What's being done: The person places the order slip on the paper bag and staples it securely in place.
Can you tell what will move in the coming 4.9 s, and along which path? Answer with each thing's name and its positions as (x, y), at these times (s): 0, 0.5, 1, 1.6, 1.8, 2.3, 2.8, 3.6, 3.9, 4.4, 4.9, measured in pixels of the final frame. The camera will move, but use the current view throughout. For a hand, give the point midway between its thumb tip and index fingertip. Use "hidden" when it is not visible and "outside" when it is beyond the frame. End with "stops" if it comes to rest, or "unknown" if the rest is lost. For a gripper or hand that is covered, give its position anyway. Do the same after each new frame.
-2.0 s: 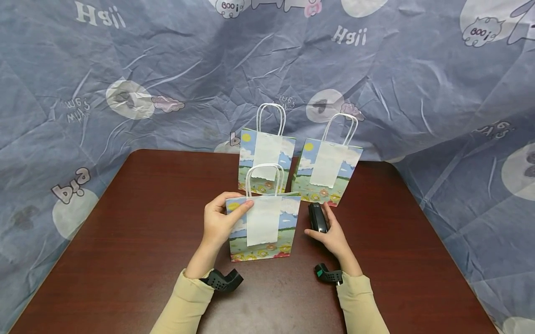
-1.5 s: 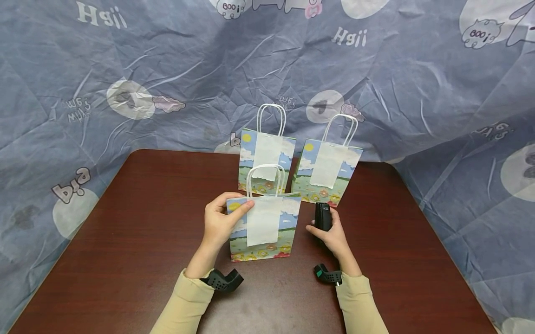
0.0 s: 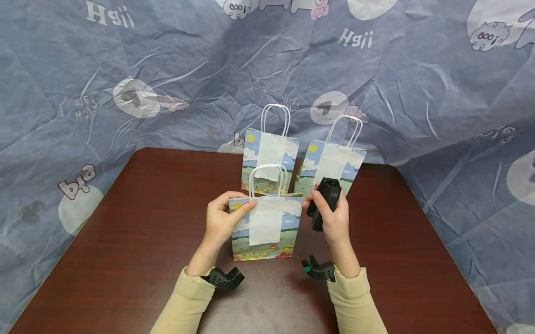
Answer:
black stapler: (324, 203) (325, 196) (312, 192) (292, 189) (284, 189) (277, 186) stops
left hand: (256, 201) (256, 201) (258, 202) (260, 204) (260, 204) (260, 204) (260, 204) (261, 204) (261, 204) (265, 205) (267, 208)
right hand: (322, 189) (320, 182) (306, 178) (284, 175) (278, 177) (269, 174) stops

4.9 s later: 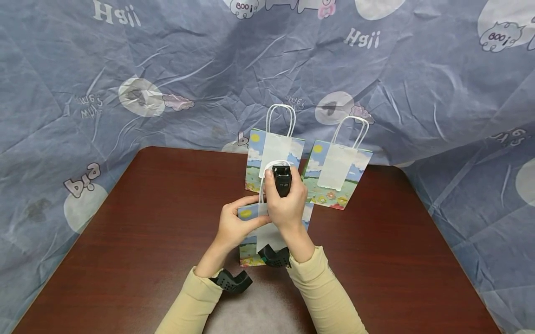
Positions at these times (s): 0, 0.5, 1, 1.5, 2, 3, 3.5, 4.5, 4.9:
black stapler: (281, 190) (279, 190) (277, 190) (276, 191) (276, 194) (273, 190) (274, 193) (289, 194) (297, 192)
right hand: (276, 173) (274, 171) (319, 168) (294, 196) (283, 210) (281, 208) (284, 206) (297, 198) (294, 198)

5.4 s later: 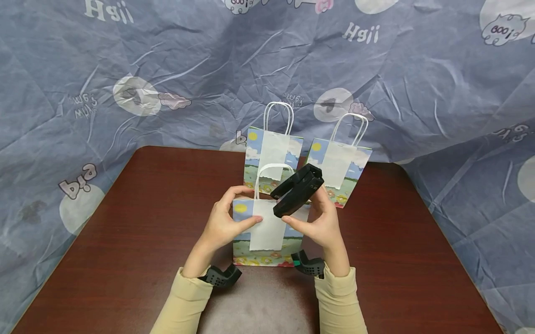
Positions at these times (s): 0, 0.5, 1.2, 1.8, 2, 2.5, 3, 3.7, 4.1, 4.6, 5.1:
landscape-print paper bag with white order slip: (268, 233) (260, 222) (255, 210) (249, 205) (250, 205) (248, 204) (239, 199) (226, 192) (223, 187) (222, 186) (221, 181)
black stapler: (298, 190) (300, 189) (312, 184) (308, 189) (307, 190) (307, 191) (304, 198) (303, 209) (302, 211) (301, 213) (302, 217)
left hand: (262, 206) (250, 196) (238, 193) (230, 189) (230, 191) (229, 197) (221, 191) (206, 185) (201, 183) (209, 194) (210, 196)
right hand: (296, 198) (302, 195) (319, 189) (320, 190) (320, 191) (320, 192) (317, 197) (314, 206) (314, 208) stops

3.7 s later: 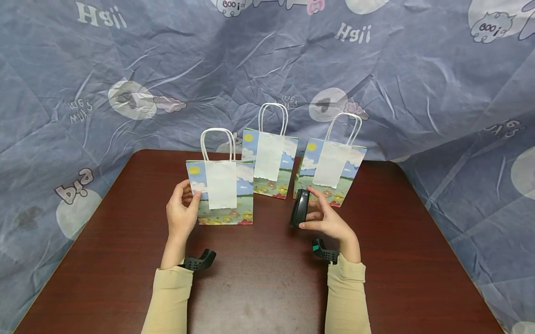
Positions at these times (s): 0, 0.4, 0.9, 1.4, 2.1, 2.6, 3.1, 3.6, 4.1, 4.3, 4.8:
landscape-print paper bag with white order slip: (222, 193) (218, 188) (218, 187) (218, 183) (207, 181) (201, 173) (203, 171) (205, 167) stops
black stapler: (299, 209) (299, 211) (298, 212) (299, 216) (298, 222) stops
left hand: (202, 187) (197, 185) (205, 196) (207, 198) (193, 196) (190, 192) (194, 191) (196, 190) (196, 187) (196, 188) (193, 189)
right hand: (310, 206) (310, 208) (309, 208) (310, 211) (310, 215) (309, 217) (309, 215) (309, 213) (310, 212) (310, 211) (312, 207)

